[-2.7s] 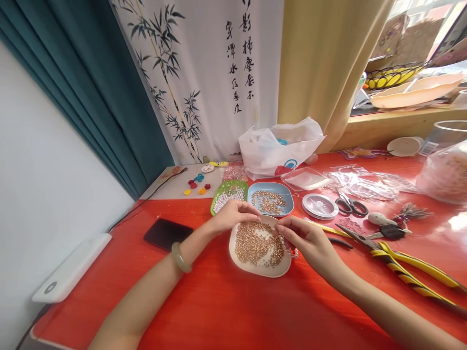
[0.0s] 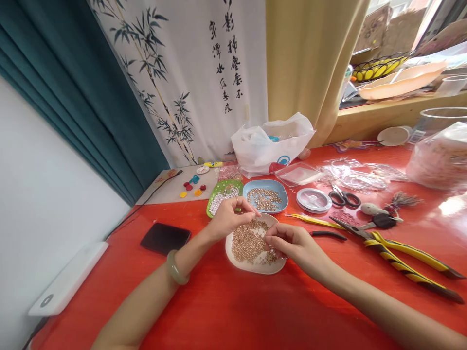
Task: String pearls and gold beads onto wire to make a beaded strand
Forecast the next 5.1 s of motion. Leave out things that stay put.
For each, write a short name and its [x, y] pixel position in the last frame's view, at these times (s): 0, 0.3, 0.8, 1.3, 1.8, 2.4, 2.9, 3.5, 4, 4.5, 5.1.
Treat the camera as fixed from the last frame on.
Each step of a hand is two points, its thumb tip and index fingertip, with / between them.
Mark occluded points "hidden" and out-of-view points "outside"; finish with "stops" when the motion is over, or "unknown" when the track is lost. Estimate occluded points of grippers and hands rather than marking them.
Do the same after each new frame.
pearl and gold bead strand: [278, 256] [278, 256] [286, 248] [284, 240] [282, 251] [236, 255] [227, 246] [227, 247] [222, 249] stops
left hand: [255, 215]/[253, 217] [255, 216]/[253, 217] [258, 216]/[257, 214] [279, 231]/[275, 226] [274, 226]/[269, 226] [262, 214]/[262, 215] [260, 222]/[260, 223] [259, 221]/[264, 220] [253, 220]/[255, 223] stops
right hand: [267, 239]/[268, 247] [267, 237]/[268, 245] [271, 226]/[271, 234] [275, 223]/[273, 227] [282, 213]/[276, 214] [275, 194]/[272, 196] [271, 199]/[270, 198] [271, 200]/[273, 205] [275, 215]/[266, 219] [275, 220]/[265, 223] [273, 229]/[264, 229]

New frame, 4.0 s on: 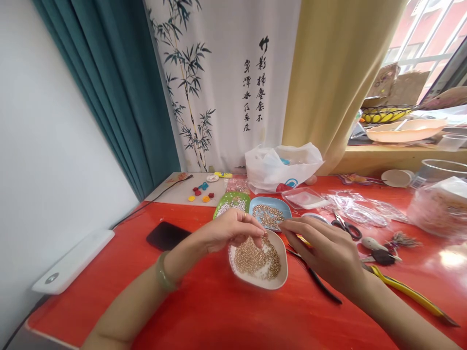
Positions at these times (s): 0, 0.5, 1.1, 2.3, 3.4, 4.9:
left hand: [266, 233]/[266, 236] [264, 234]/[263, 236] [265, 233]/[264, 235] [264, 232]/[265, 232] [267, 234]/[266, 233] [272, 229]/[263, 226]
right hand: [287, 232]/[277, 234] [285, 236]/[275, 238] [284, 244]/[276, 243] [284, 242]/[277, 239] [281, 241]/[278, 243] [284, 233]/[278, 230]

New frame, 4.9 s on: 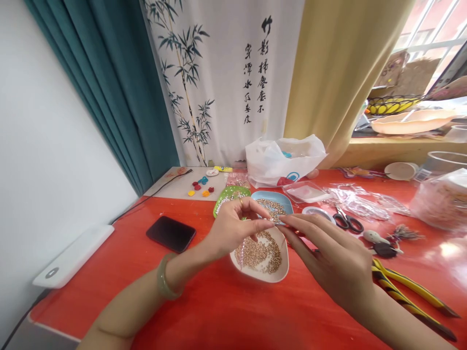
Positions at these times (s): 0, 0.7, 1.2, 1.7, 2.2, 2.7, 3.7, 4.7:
pearl and gold bead strand: [243, 248] [244, 250] [245, 249] [245, 251] [246, 251] [252, 234] [255, 229] [257, 227]

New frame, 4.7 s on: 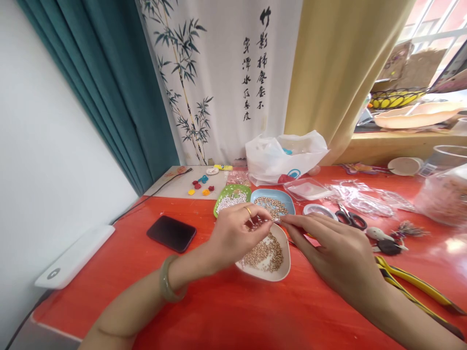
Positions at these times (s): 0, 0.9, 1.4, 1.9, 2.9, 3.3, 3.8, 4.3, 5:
pearl and gold bead strand: [257, 226] [257, 226] [254, 230] [250, 238] [262, 244] [260, 242] [264, 245] [261, 245] [260, 245]
left hand: [269, 223]/[272, 223] [269, 221]/[273, 222] [273, 224]/[271, 218] [267, 214]/[268, 217] [265, 225]/[269, 228] [264, 222]/[266, 225] [271, 226]/[270, 229] [266, 225]/[267, 231] [264, 223]/[266, 228]
right hand: [291, 224]/[283, 224] [290, 224]/[281, 223] [281, 225]/[277, 229] [279, 219]/[278, 228] [278, 225]/[277, 233] [287, 213]/[281, 216] [287, 224]/[282, 226] [287, 227]/[286, 234] [290, 223]/[281, 218]

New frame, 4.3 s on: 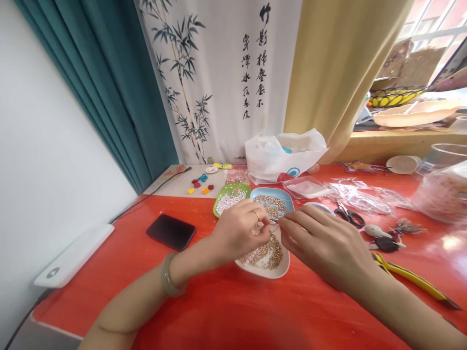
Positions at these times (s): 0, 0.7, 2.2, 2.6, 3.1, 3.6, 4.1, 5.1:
pearl and gold bead strand: [261, 243] [260, 243] [261, 246] [272, 248] [275, 251] [255, 245] [256, 248] [252, 254]
left hand: [266, 224]/[267, 229] [264, 221]/[266, 226] [269, 221]/[275, 222] [270, 228]/[266, 236] [271, 220]/[274, 225] [277, 220]/[274, 219] [276, 215]/[274, 213] [279, 220]/[275, 219]
right hand: [287, 225]/[286, 232] [290, 221]/[281, 217] [290, 222]/[284, 227] [288, 224]/[285, 234] [291, 218]/[285, 223] [291, 213]/[286, 212] [275, 220]/[273, 224] [285, 238]/[280, 249]

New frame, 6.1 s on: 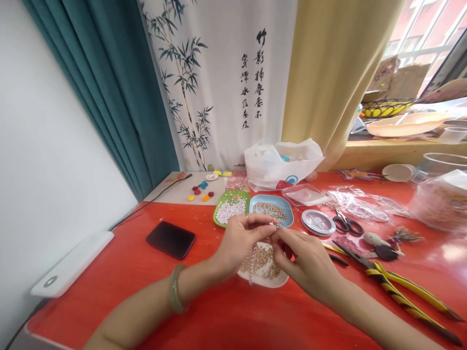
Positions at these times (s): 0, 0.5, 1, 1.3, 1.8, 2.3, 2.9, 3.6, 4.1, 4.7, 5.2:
pearl and gold bead strand: [252, 260] [248, 262] [248, 256] [247, 256] [245, 248] [245, 245] [247, 254] [254, 258] [252, 267] [251, 265] [255, 258]
small black-handled pliers: [335, 258] [335, 258] [335, 258] [335, 258] [335, 258] [335, 258] [335, 258] [354, 266] [320, 243] [321, 243] [325, 249]
left hand: [278, 227]/[276, 224] [276, 227]/[275, 224] [276, 228]/[271, 219] [276, 229]/[268, 220] [268, 216]/[271, 221] [272, 225]/[278, 227] [271, 227]/[272, 228] [283, 243]/[282, 237] [287, 255]/[288, 252] [286, 254]/[287, 252] [280, 240]/[282, 238]
right hand: [282, 245]/[280, 255] [279, 243]/[274, 256] [283, 221]/[271, 217] [277, 227]/[268, 214] [281, 225]/[273, 222] [287, 223]/[279, 222] [312, 253]/[314, 243] [334, 267]/[317, 253] [292, 244]/[280, 242] [293, 244]/[292, 251] [304, 242]/[291, 244]

